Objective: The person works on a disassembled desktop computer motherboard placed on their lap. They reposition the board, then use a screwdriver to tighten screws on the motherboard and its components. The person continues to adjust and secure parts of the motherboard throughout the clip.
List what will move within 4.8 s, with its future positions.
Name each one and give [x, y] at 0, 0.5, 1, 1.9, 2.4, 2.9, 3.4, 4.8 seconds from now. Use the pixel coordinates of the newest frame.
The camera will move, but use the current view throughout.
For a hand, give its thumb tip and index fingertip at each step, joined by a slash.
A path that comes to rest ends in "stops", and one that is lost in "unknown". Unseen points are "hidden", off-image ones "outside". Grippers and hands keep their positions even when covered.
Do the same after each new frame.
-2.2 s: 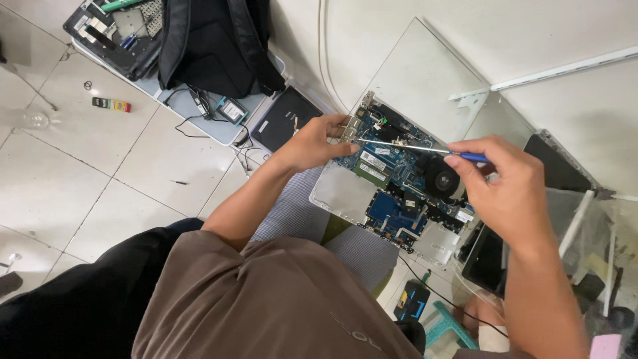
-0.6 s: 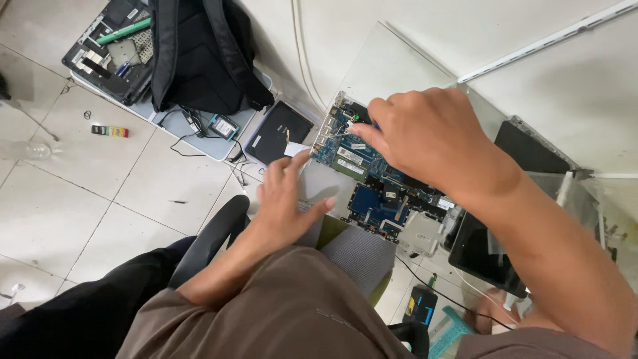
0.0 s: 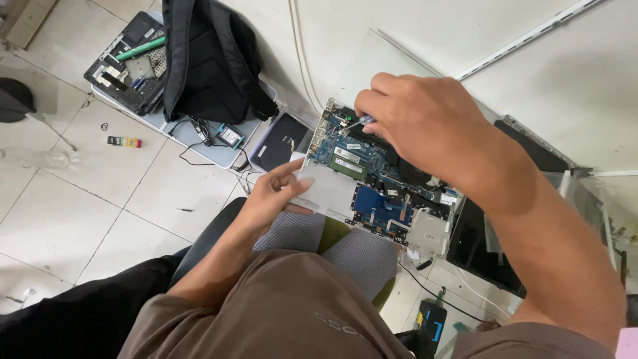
blue-handled screwdriver: [359, 123] [368, 119] [373, 119] [360, 121] [355, 130] [345, 132] [355, 125] [360, 130]
left hand: [310, 181]/[307, 160] [332, 152]/[317, 146] [331, 148]/[318, 136] [333, 151]/[310, 158] [331, 149]/[310, 156] [332, 151]/[316, 138] [332, 150]/[317, 136] [332, 149]/[328, 137]
right hand: [370, 128]/[377, 118] [382, 118]/[376, 115] [403, 114]/[396, 108] [420, 101]/[375, 115] [372, 130]/[390, 123] [351, 135]/[401, 133] [367, 121]/[379, 110] [370, 125]/[387, 113]

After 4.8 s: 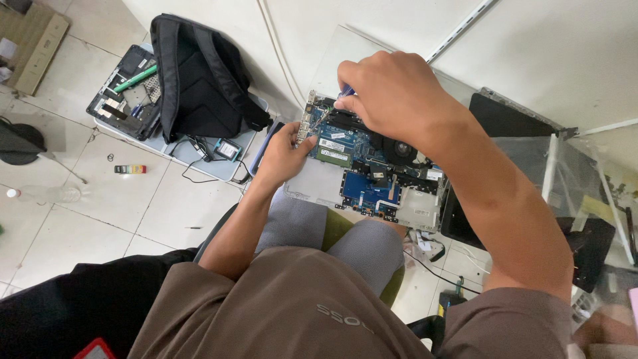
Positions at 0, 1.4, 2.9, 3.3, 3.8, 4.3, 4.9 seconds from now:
open laptop chassis with blue motherboard: [366, 164] [362, 169] [366, 152] [365, 153] [374, 148] stops
blue-handled screwdriver: [331, 109] [415, 198] [439, 218] [446, 223] [445, 228] [430, 238] [420, 245]
left hand: [315, 137]/[310, 127] [310, 130]/[296, 117] [327, 101]/[310, 84] [319, 112]/[305, 94] [399, 196]/[401, 162] [402, 217]/[408, 191] [409, 228]/[410, 213]
right hand: [340, 102]/[354, 89] [437, 220]/[448, 215] [454, 243]/[458, 241] [462, 246]/[466, 243] [464, 258]/[471, 253] [449, 262]/[458, 257] [434, 263]/[438, 269]

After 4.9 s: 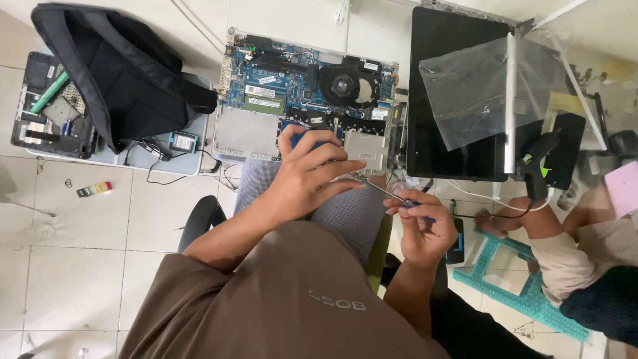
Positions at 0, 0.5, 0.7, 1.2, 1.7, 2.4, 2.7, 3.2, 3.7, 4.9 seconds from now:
left hand: [365, 181]/[360, 165] [366, 191]/[362, 176] [366, 193]/[363, 177] [364, 192]/[364, 177] [366, 191]/[362, 184] [359, 187]/[355, 183] [358, 184]/[354, 181] [360, 189]/[363, 172] [360, 184]/[360, 177] [324, 149]/[304, 110]
right hand: [404, 207]/[409, 212] [395, 213]/[394, 234] [398, 212]/[396, 232] [403, 213]/[416, 212] [404, 213]/[416, 221] [393, 207]/[402, 216] [395, 205]/[403, 212] [400, 208]/[407, 215] [403, 210]/[407, 217] [433, 212]/[451, 214]

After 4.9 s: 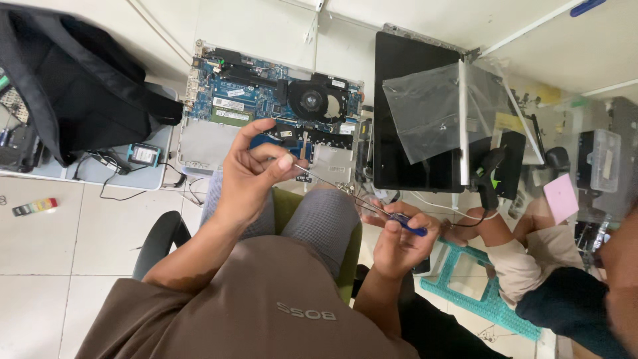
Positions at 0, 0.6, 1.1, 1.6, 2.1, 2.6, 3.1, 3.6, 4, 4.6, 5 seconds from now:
blue-handled screwdriver: [361, 199] [360, 196] [366, 191] [399, 174] [420, 155] [419, 150] [421, 147] [417, 134] [414, 129] [413, 122] [411, 120]
left hand: [289, 162]/[270, 124] [288, 162]/[270, 128] [296, 165]/[276, 136] [332, 147]/[334, 116] [337, 207]/[345, 133] [347, 205]/[358, 134] [352, 199]/[348, 128] [343, 204]/[345, 131] [337, 197]/[345, 129] [336, 193]/[344, 127] [342, 184]/[348, 129]
right hand: [393, 222]/[409, 223] [396, 217]/[413, 218] [401, 207]/[413, 201] [434, 193]/[439, 191] [459, 169]/[471, 167] [457, 159]/[470, 159] [458, 153]/[471, 154] [446, 134]/[463, 133] [439, 128]/[457, 125] [436, 119]/[453, 115] [433, 116]/[450, 111]

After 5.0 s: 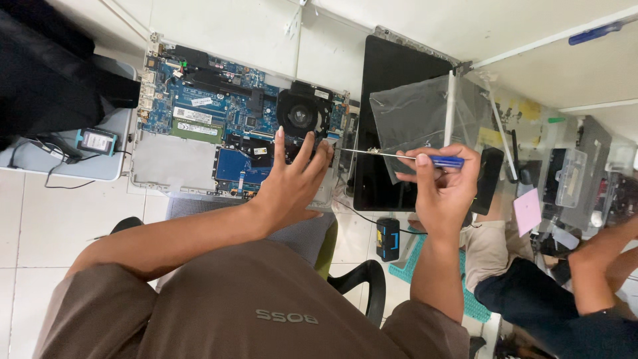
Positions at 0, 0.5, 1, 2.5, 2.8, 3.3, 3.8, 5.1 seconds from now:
blue-handled screwdriver: [403, 157] [405, 157] [402, 156] [383, 147] [380, 147] [373, 147] [376, 152] [377, 155]
left hand: [323, 208]/[333, 153] [325, 194]/[338, 154] [324, 186]/[337, 153] [325, 218]/[332, 149] [326, 218]/[331, 156] [326, 216]/[339, 157] [324, 216]/[338, 157] [320, 215]/[338, 161]
right hand: [426, 156]/[444, 152] [428, 157]/[446, 153] [423, 158]/[441, 152] [387, 137]/[436, 161] [375, 139]/[423, 160] [390, 151]/[399, 134] [366, 139]/[420, 159] [378, 146]/[409, 154]

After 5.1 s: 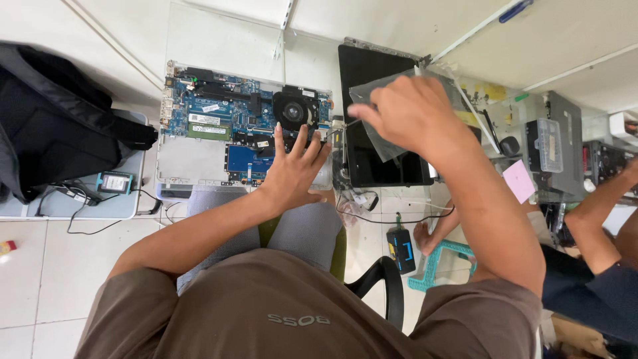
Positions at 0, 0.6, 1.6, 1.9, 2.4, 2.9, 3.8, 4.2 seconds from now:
blue-handled screwdriver: [357, 121] [378, 113] [475, 191] [474, 189] [473, 186] [464, 161] [335, 145] [333, 165]
black cooling fan: [292, 112] [292, 112] [287, 111] [294, 107] [300, 105] [296, 106] [278, 100] [278, 100]
left hand: [322, 200]/[329, 146] [321, 204]/[326, 148] [284, 139]/[271, 93] [289, 128]/[281, 89] [293, 126]/[287, 89] [291, 127]/[284, 91] [266, 92]/[262, 80] [277, 136]/[276, 114]
right hand: [355, 110]/[383, 117] [393, 115]/[396, 108] [428, 179]/[429, 177] [423, 179]/[425, 177] [420, 175]/[423, 170] [404, 170]/[403, 160] [357, 168]/[358, 157] [364, 186]/[368, 172]

